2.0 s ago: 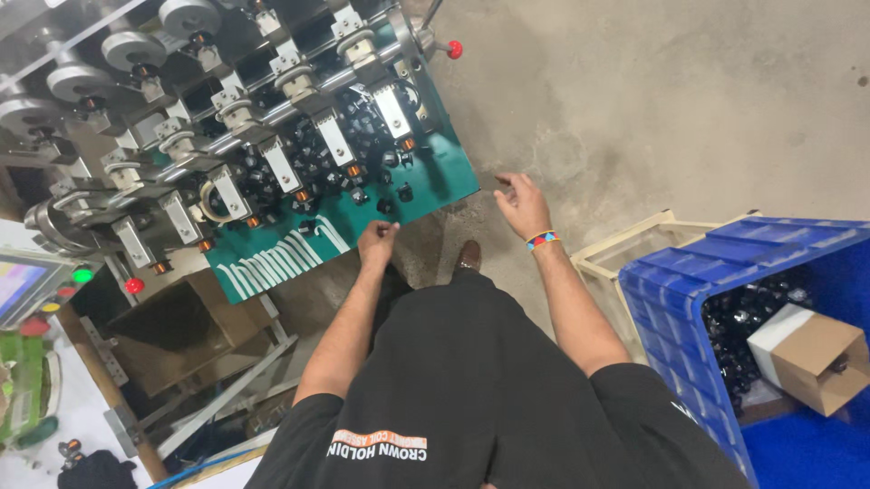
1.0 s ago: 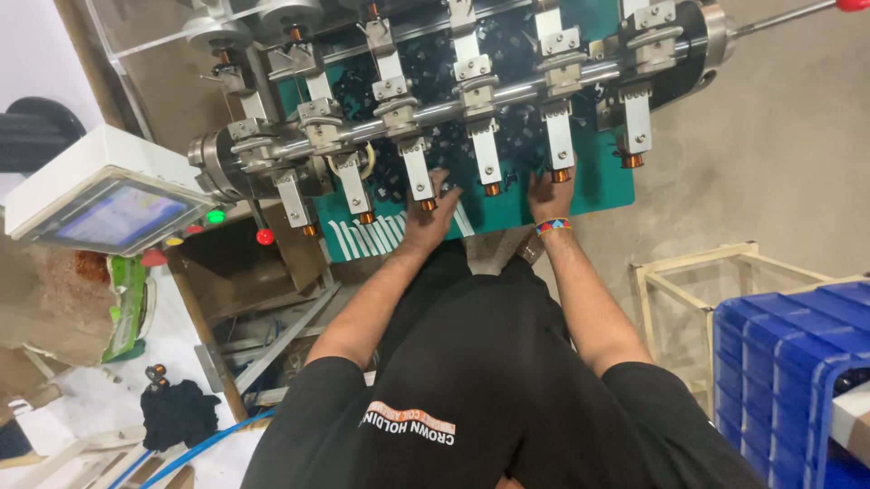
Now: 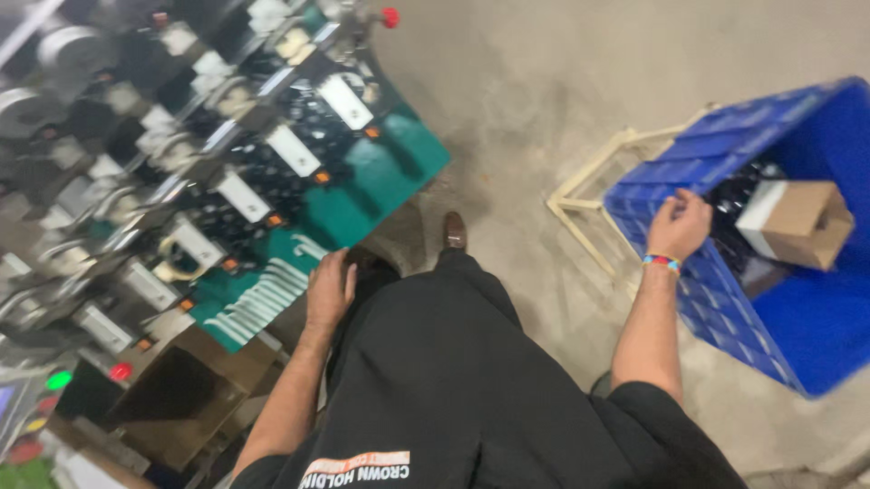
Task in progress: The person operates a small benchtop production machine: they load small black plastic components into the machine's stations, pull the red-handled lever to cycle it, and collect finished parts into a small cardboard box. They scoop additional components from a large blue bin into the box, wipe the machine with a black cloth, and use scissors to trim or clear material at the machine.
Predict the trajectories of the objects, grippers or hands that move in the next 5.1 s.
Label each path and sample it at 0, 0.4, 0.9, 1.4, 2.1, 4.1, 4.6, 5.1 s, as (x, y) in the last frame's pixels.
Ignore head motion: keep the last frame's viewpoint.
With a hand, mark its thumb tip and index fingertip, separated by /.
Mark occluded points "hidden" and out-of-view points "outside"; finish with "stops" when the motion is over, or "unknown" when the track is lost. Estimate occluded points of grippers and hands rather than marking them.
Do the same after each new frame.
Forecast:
small open cardboard box: (797, 224) (790, 228) (783, 210) (821, 199) (290, 334) outside outside outside
batch of small black plastic bobbins: hidden hidden hidden (863, 204) (260, 371) hidden hidden hidden
left hand: (354, 263)/(342, 244) (355, 279)/(341, 274) (345, 297)/(331, 298) (392, 265)/(379, 262) (275, 371)/(270, 362) outside outside outside
right hand: (662, 189)/(671, 184) (777, 212)/(844, 219) (765, 204)/(819, 218) (805, 227)/(818, 226) (301, 380)/(287, 386) outside outside outside

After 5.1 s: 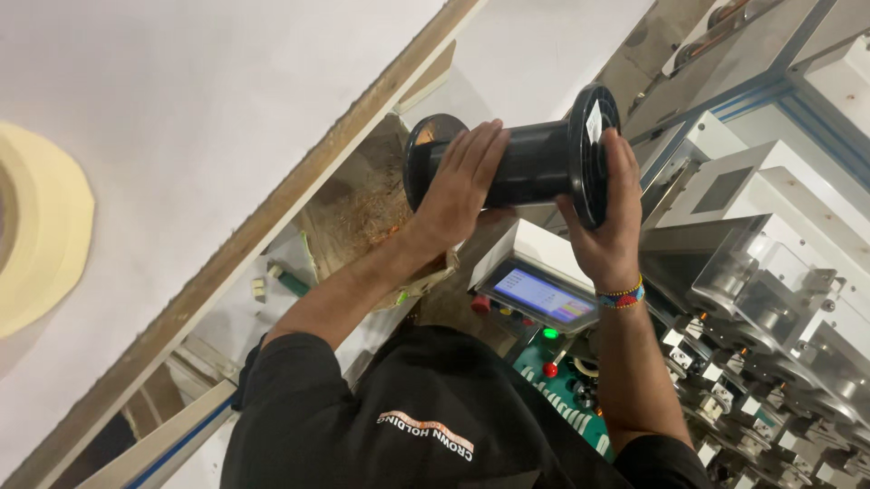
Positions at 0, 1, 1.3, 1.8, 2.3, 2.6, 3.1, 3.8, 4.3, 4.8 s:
large black plastic spool: (517, 163) (435, 174) (521, 129) (507, 109) (518, 105) stops
clump of copper wire scraps: (394, 239) (394, 239) (394, 239) (394, 239) (394, 241) (390, 250) (353, 199) (388, 245) (371, 249) (368, 223)
left hand: (505, 211)/(499, 140) (406, 222)/(393, 188) (353, 247)/(356, 223) (305, 207)/(290, 198) (316, 226)/(311, 215) (370, 257)/(356, 184) (350, 197)/(345, 174) (397, 287)/(385, 227) (374, 197)/(375, 196) (352, 205)/(361, 195)
right hand: (557, 200)/(607, 135) (481, 193)/(528, 139) (537, 162)/(572, 103) (513, 131)/(511, 76) (405, 263)/(395, 209) (409, 263)/(398, 221) (375, 211)/(378, 168) (383, 236)/(376, 217) (389, 271)/(399, 210) (382, 210)/(376, 213)

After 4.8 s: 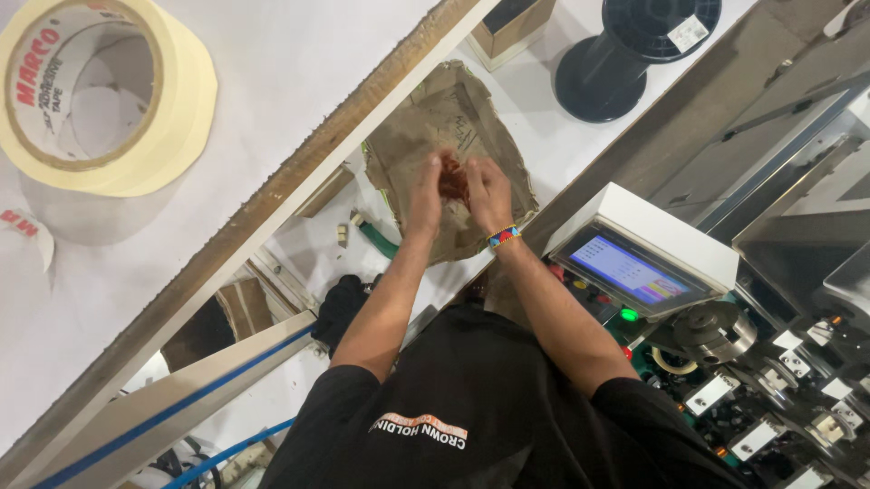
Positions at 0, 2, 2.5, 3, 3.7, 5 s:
small open cardboard box: (511, 29) (511, 29) (511, 29) (528, 4) (500, 51) (500, 51)
large black plastic spool: (628, 48) (628, 48) (628, 48) (628, 48) (624, 39) (588, 80)
worn green and brown cardboard tray: (446, 160) hidden hidden outside stops
left hand: (438, 159)/(447, 150) (521, 192)/(521, 180) (587, 134)/(557, 105) (518, 66)/(502, 6) (486, 142)/(482, 126) (498, 306)/(501, 297)

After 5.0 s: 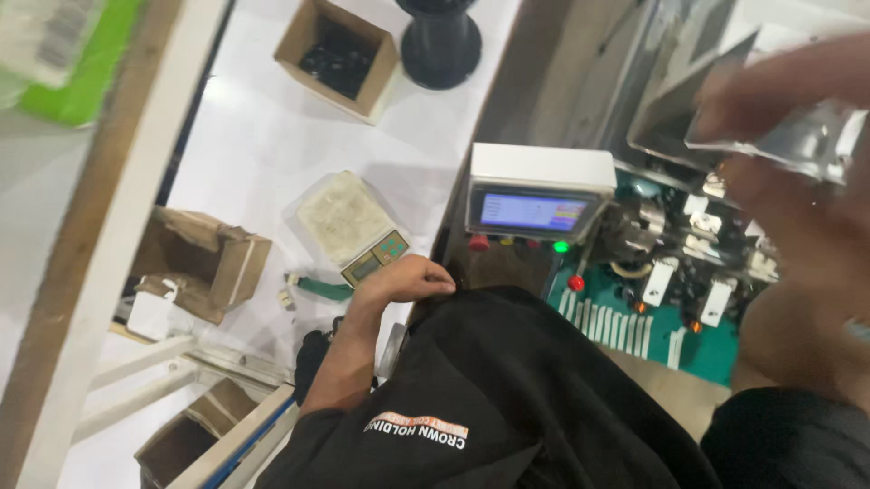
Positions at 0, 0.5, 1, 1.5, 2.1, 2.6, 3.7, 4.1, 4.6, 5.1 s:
black cloth: (313, 360) (313, 360) (314, 355) (469, 320) (566, 320) (482, 341) (355, 370) stops
black-handled scissors: hidden hidden hidden hidden hidden hidden hidden (809, 363) outside outside
left hand: (449, 292)/(451, 283) (483, 315)/(476, 301) (332, 370)/(305, 371) (505, 375)/(459, 346) (542, 406)/(566, 343) (528, 385)/(499, 342) (539, 336)/(529, 331) (826, 427)/(810, 423) outside outside
right hand: (680, 272)/(691, 196) (622, 383)/(622, 373) (615, 367)/(606, 357) (485, 332)/(468, 319) (571, 357)/(572, 335) (512, 324)/(473, 340) (818, 329)/(825, 317) (805, 355)/(810, 338) outside outside

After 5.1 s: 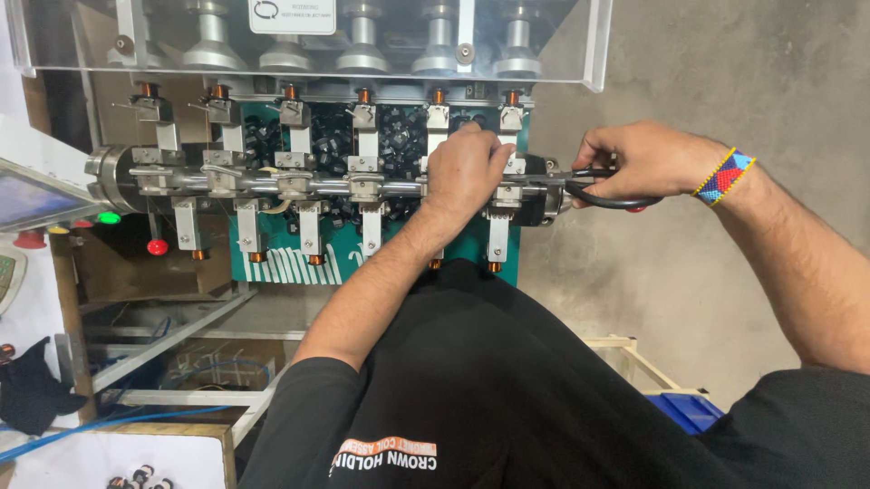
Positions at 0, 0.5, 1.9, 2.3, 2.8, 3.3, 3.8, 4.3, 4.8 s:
black-handled scissors: (571, 183) (511, 190) (360, 173) (363, 183) (293, 170) (261, 185) (199, 186) (390, 327) (448, 271)
left hand: (511, 149)/(494, 156) (425, 129)/(412, 133) (307, 129)/(295, 133) (327, 136)/(320, 142) (241, 131)/(234, 135) (180, 129)/(173, 134) (176, 126)/(171, 133) (290, 125)/(267, 94) (307, 130)/(303, 127)
right hand: (580, 199)/(588, 176) (531, 203)/(532, 165) (362, 192)/(380, 150) (371, 191)/(375, 153) (298, 185)/(304, 153) (265, 208)/(273, 156) (213, 209)/(217, 172) (387, 338)/(397, 326) (447, 280)/(459, 268)

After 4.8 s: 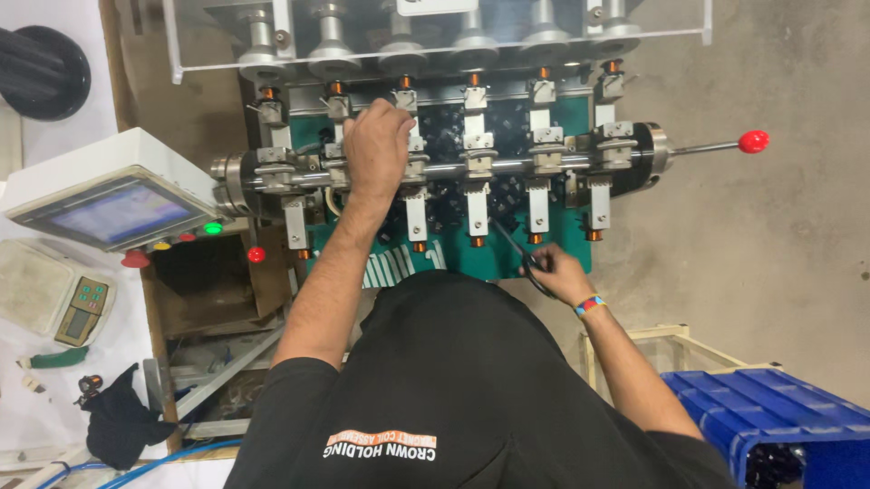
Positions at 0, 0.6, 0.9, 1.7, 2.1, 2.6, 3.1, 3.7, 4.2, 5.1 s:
black-handled scissors: (526, 258) (549, 245) hidden hidden hidden hidden hidden hidden hidden hidden
black bobbin wound with copper wire: (594, 235) (594, 235) (594, 235) (596, 233) (466, 321) (401, 293) (437, 304) (417, 285) (379, 301) (371, 302)
strip of white masking tape: hidden hidden (440, 260) (440, 260) (440, 260) (440, 260) (440, 260) (440, 260) (427, 297) (396, 306)
left hand: (413, 121)/(409, 119) (589, 211)/(610, 189) (575, 247)/(568, 245) (545, 264)/(541, 267) (459, 325)/(471, 306) (415, 298)/(415, 272) (440, 307)/(444, 285) (421, 293)/(412, 275) (397, 305)/(386, 285) (386, 306)/(389, 282)
right hand: (527, 267)/(536, 254) (540, 249)/(536, 233) (563, 306)/(558, 297) (591, 220)/(575, 238) (477, 293)/(485, 321) (437, 314)/(428, 330) (452, 306)/(455, 309) (454, 278)/(451, 264) (433, 286)/(432, 282) (409, 326)/(409, 327)

